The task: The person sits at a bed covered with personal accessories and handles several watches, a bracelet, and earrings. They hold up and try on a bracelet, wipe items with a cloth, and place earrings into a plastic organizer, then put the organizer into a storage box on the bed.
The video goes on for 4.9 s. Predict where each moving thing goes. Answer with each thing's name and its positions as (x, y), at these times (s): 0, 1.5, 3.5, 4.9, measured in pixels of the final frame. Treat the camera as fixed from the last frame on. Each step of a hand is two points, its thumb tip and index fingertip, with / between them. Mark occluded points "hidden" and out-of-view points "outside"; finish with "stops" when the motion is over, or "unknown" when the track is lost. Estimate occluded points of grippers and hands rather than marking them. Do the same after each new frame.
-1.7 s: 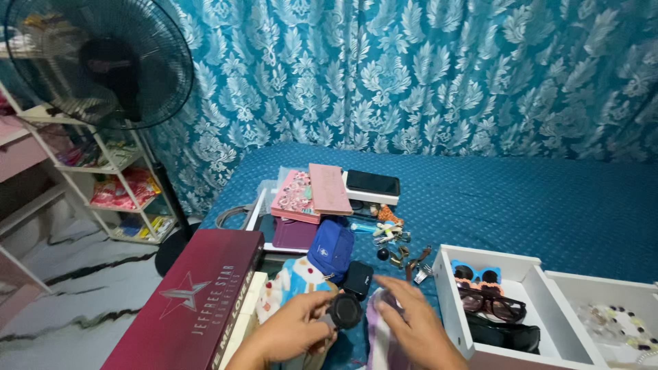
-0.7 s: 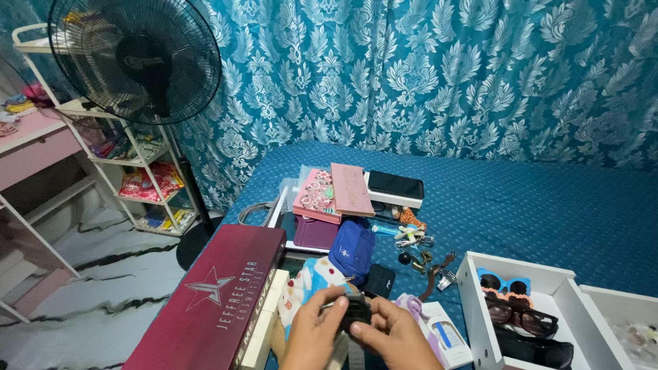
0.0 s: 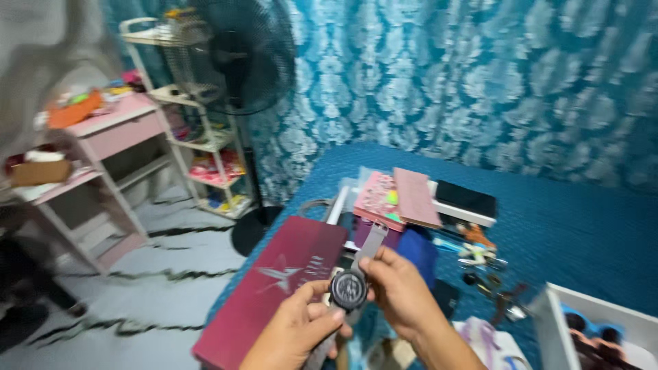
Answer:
black watch with grey strap: (349, 289) (300, 281) (278, 272) (278, 272)
watch with brown strap: (507, 300) (507, 300) (472, 289) (457, 353)
purple and white striped cloth: (479, 340) (479, 340) (485, 357) outside
left hand: (336, 316)/(339, 294) (309, 334)/(293, 281) (473, 297)/(474, 288) (443, 355)/(454, 351)
right hand: (365, 262)/(359, 261) (385, 316)/(387, 299) outside/(478, 362) outside/(504, 356)

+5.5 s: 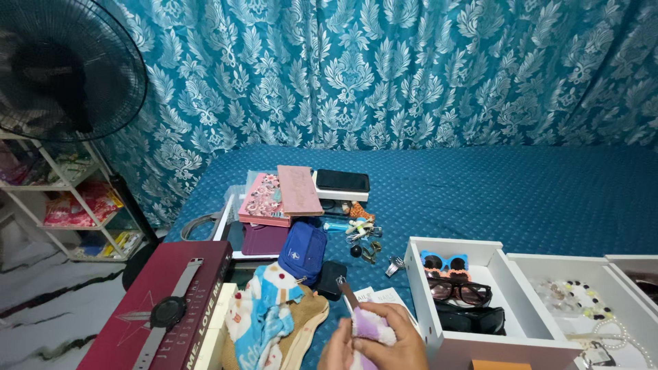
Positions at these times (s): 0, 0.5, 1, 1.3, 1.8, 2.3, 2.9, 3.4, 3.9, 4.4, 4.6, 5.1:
watch with brown strap: (352, 303) (349, 311) (352, 312) (354, 330) (357, 317) (366, 316) (373, 353) (343, 315) (335, 310) (328, 305) (339, 301) (350, 300)
purple and white striped cloth: (370, 334) (370, 339) (367, 340) (371, 340) (370, 337) (379, 336) (396, 328) (380, 331) (375, 330) (383, 332) (363, 330) (366, 328)
left hand: (337, 327)/(356, 322) (339, 328)/(356, 324) (340, 329)/(358, 325) (338, 332)/(355, 327) (353, 336)/(359, 329) (360, 331)/(366, 329) (365, 355)/(366, 357) (344, 323)/(348, 302) (356, 344)/(360, 320) (307, 299)/(331, 299) (326, 303)/(343, 290) (348, 306)/(360, 295)
right hand: (363, 342)/(366, 310) (360, 345)/(363, 316) (355, 348)/(363, 318) (364, 340)/(364, 317) (367, 328)/(375, 312) (375, 324)/(375, 311) (381, 306)/(383, 306) (386, 302)/(371, 299) (370, 292)/(371, 293) (388, 302)/(384, 289) (362, 321)/(366, 295) (350, 328)/(361, 300)

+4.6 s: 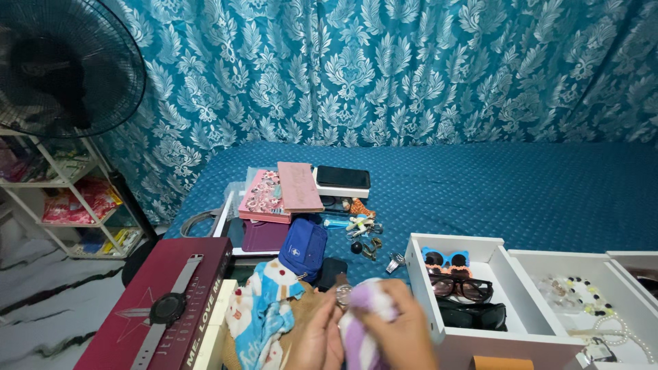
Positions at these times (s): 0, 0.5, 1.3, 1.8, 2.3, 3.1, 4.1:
watch with brown strap: (342, 295) (353, 295) (316, 280) (349, 277) (349, 278) (346, 294) (347, 308)
purple and white striped cloth: (366, 324) (369, 322) (370, 358) (353, 312) (361, 316) (365, 323) (364, 326)
left hand: (328, 297)/(346, 284) (351, 300)/(363, 289) (307, 256)/(319, 249) (334, 272)/(357, 265) (334, 285)/(355, 277) (330, 300)/(359, 289) (331, 310)/(358, 299)
right hand: (365, 315)/(369, 290) (353, 322)/(364, 294) (368, 356)/(373, 332) (354, 312)/(354, 288) (363, 311)/(364, 282) (357, 322)/(358, 297) (351, 321)/(358, 305)

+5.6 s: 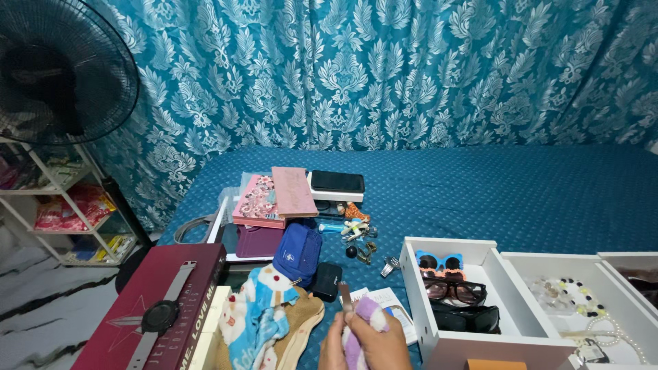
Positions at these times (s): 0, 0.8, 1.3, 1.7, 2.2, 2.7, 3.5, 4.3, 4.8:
watch with brown strap: (347, 306) (345, 330) (343, 348) (356, 301) (343, 354) (348, 318) (347, 353) (330, 356) (340, 347)
purple and white striped cloth: (364, 329) (362, 328) (379, 327) (360, 337) (367, 337) (347, 342) (395, 332) (384, 337) (382, 335)
left hand: (350, 334)/(345, 314) (366, 347)/(367, 317) (351, 354)/(357, 322) (353, 337)/(360, 318) (345, 361)/(352, 346) (341, 358)/(351, 313) (348, 365)/(361, 320) (329, 367)/(350, 321) (335, 358)/(353, 320)
right hand: (354, 314)/(352, 311) (352, 326)/(356, 304) (383, 290)/(381, 296) (357, 320)/(357, 299) (362, 311)/(371, 301) (347, 343)/(348, 323) (379, 304)/(380, 296) (377, 313)/(366, 304) (372, 309)/(363, 307)

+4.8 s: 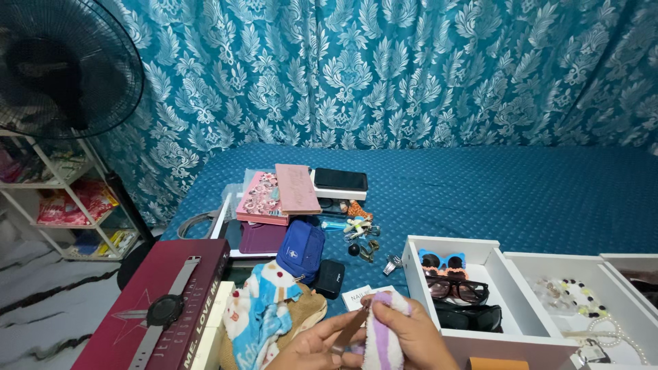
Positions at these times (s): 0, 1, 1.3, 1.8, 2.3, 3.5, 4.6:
watch with brown strap: (342, 342) (366, 298) (366, 304) (366, 321) (371, 324) (365, 323) (374, 300)
purple and white striped cloth: (385, 331) (382, 330) (384, 330) (390, 338) (388, 336) (389, 335) (405, 318)
left hand: (338, 353)/(356, 316) (362, 309)/(365, 311) (358, 310)/(359, 309) (378, 331)/(374, 308) (370, 337)/(365, 316) (372, 335)/(371, 312) (375, 312)/(367, 295)
right hand: (376, 305)/(366, 303) (379, 294)/(370, 297) (378, 301)/(372, 301) (383, 319)/(370, 317) (382, 325)/(368, 318) (379, 322)/(374, 324) (397, 279)/(395, 288)

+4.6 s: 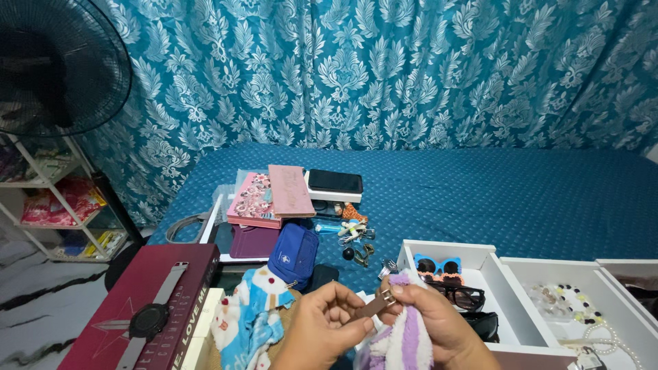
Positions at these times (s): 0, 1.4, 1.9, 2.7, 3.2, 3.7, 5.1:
watch with brown strap: (370, 310) (329, 336) (313, 326) (215, 310) (139, 310) (132, 313) (153, 284)
purple and white striped cloth: (403, 331) (365, 329) (347, 341) (278, 345) stops
left hand: (371, 323)/(363, 305) (312, 305)/(328, 299) (308, 301)/(317, 283) (190, 354)/(204, 337) (106, 366)/(104, 360) outside/(101, 365) (186, 339)/(160, 295)
right hand: (395, 289)/(392, 298) (361, 302)/(364, 289) (349, 355)/(349, 317) (229, 259)/(229, 258) (150, 258)/(154, 260) (146, 270)/(155, 264) (187, 315)/(183, 297)

